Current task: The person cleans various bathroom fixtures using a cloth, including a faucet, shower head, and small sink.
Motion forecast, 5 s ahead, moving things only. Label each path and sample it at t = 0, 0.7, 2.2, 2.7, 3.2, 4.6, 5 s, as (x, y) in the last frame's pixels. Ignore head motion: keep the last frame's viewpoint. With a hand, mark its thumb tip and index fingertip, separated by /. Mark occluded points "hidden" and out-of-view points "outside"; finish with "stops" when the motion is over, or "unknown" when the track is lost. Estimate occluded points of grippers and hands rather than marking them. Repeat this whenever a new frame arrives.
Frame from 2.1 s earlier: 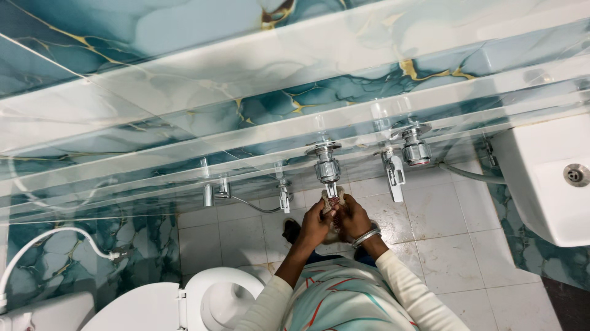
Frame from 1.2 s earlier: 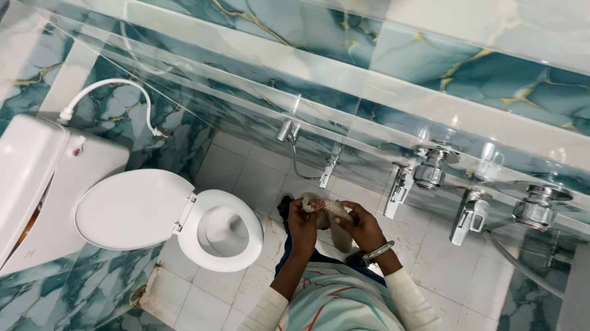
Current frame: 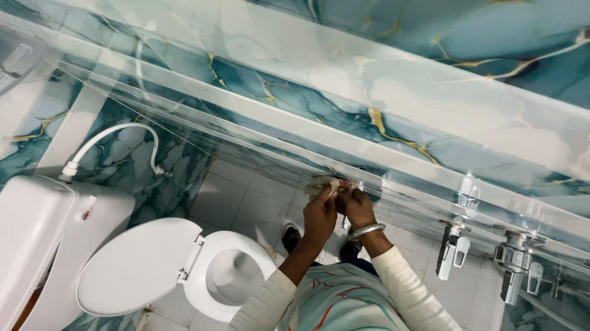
beige cloth with red trim: (332, 186) (344, 189) (346, 182) (347, 180) (351, 184) (346, 192) (343, 196)
left hand: (334, 198)/(333, 191) (339, 203)/(337, 189) (344, 193)/(345, 179) (340, 182)/(344, 175) (342, 194)/(343, 178) (336, 197)/(339, 181) (335, 197)/(335, 182)
right hand: (343, 189)/(338, 192) (343, 194)/(342, 199) (331, 200)/(346, 175) (331, 197)/(339, 184) (333, 196)/(340, 173) (345, 199)/(348, 184) (342, 205)/(345, 194)

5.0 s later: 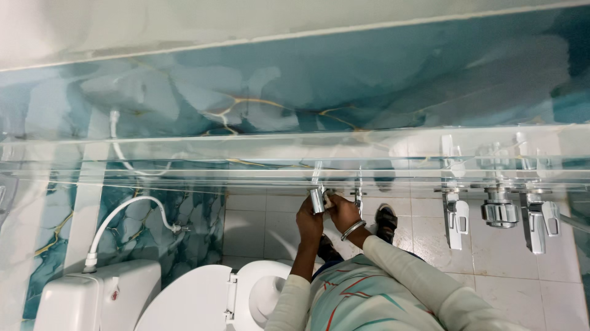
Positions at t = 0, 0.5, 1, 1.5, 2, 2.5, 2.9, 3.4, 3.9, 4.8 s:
beige cloth with red trim: (327, 200) (329, 198) (332, 207) (347, 240) (369, 267) (395, 277) (386, 292) (365, 239) (361, 222) (351, 246)
left hand: (320, 205)/(314, 192) (320, 208)/(319, 198) (327, 208)/(327, 203) (343, 247)/(339, 231) (365, 267)/(357, 250) (399, 288)/(395, 280) (371, 290)/(369, 283) (337, 243)/(332, 240) (365, 225)/(351, 219) (374, 232)/(367, 223)
right hand: (330, 209)/(329, 197) (330, 207)/(331, 194) (332, 209)/(334, 207) (348, 244)/(348, 241) (377, 270)/(372, 266) (400, 280)/(392, 267) (402, 287)/(401, 271) (385, 239)/(387, 231) (373, 220)/(380, 221) (370, 222)/(371, 223)

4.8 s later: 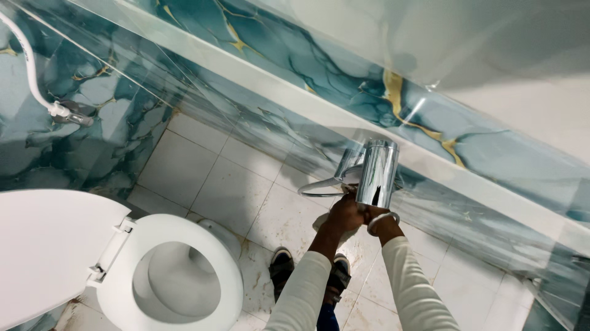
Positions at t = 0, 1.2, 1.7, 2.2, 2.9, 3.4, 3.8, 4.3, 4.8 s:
beige cloth with red trim: (324, 221) (356, 213) (352, 226) (348, 206) (347, 209) (357, 212) (361, 205) (357, 214) (351, 218)
left hand: (369, 216)/(364, 201) (357, 241)/(353, 212) (346, 253)/(345, 230) (346, 234)/(347, 206) (344, 232)/(349, 208) (342, 224)/(340, 204) (356, 221)/(352, 200) (348, 227)/(349, 212) (343, 232)/(347, 218)
right hand: (361, 204)/(359, 206) (352, 219)/(365, 223) (343, 233)/(353, 232) (351, 222)/(353, 218) (350, 224)/(351, 219) (353, 220)/(353, 214) (360, 208)/(359, 219) (354, 220)/(359, 219) (345, 226)/(351, 230)

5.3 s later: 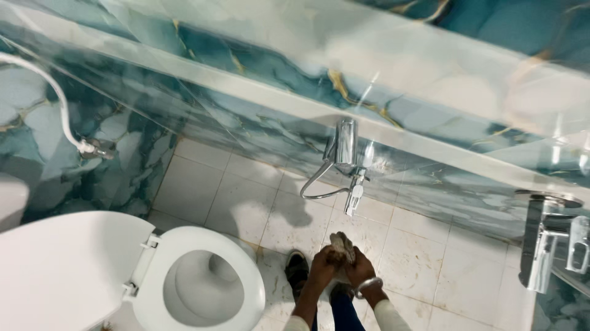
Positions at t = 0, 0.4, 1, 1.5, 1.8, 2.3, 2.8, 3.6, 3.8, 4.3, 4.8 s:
beige cloth with red trim: (342, 248) outside outside outside outside hidden outside outside outside outside outside
left hand: (345, 256)/(346, 242) (378, 317)/(377, 300) outside outside outside unknown
right hand: (344, 259)/(350, 246) (384, 318)/(393, 307) outside outside outside unknown

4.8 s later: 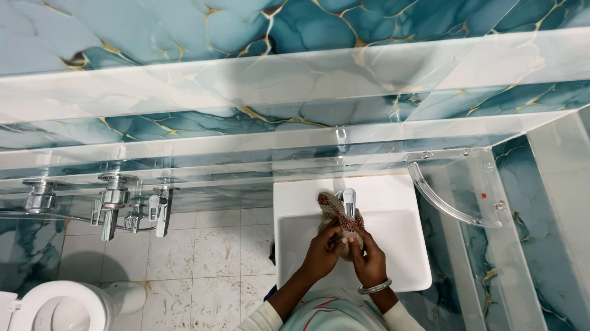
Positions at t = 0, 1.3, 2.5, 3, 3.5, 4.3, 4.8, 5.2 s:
beige cloth with red trim: (340, 221) (343, 213) (342, 228) (339, 231) (335, 235) (358, 247) (351, 259) (319, 231)
left hand: (346, 240)/(343, 226) (345, 209)/(339, 192) (341, 214)/(341, 195) (337, 214)/(343, 187) (334, 216)/(336, 188) (360, 255)/(349, 243) (346, 274)/(335, 268) (306, 216)/(297, 215)
right hand: (352, 240)/(356, 225) (348, 213)/(362, 184) (347, 217)/(359, 194) (338, 217)/(348, 182) (333, 217)/(345, 188) (364, 246)/(365, 237) (354, 283)/(357, 258) (337, 219)/(346, 207)

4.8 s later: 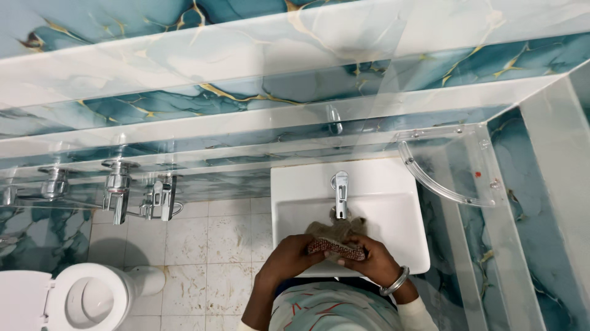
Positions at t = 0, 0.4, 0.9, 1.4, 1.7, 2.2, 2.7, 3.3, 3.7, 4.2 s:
beige cloth with red trim: (336, 239) (302, 212) (318, 180) (320, 182) (327, 200) (326, 189) (314, 183) (324, 212) (329, 231) (355, 247)
left hand: (327, 253)/(319, 248) (289, 199)/(281, 197) (306, 189)/(294, 174) (305, 180)/(301, 170) (302, 216)/(293, 200) (304, 201)/(300, 182) (301, 198)/(301, 174) (302, 238)/(293, 212) (310, 253)/(306, 227) (330, 258)/(332, 233)
right hand: (340, 263)/(344, 239) (321, 200)/(329, 187) (307, 187)/(312, 169) (307, 182)/(314, 163) (303, 217)/(300, 199) (306, 194)/(310, 175) (313, 183)/(329, 163) (300, 223)/(300, 201) (309, 241)/(316, 225) (331, 250)/(348, 231)

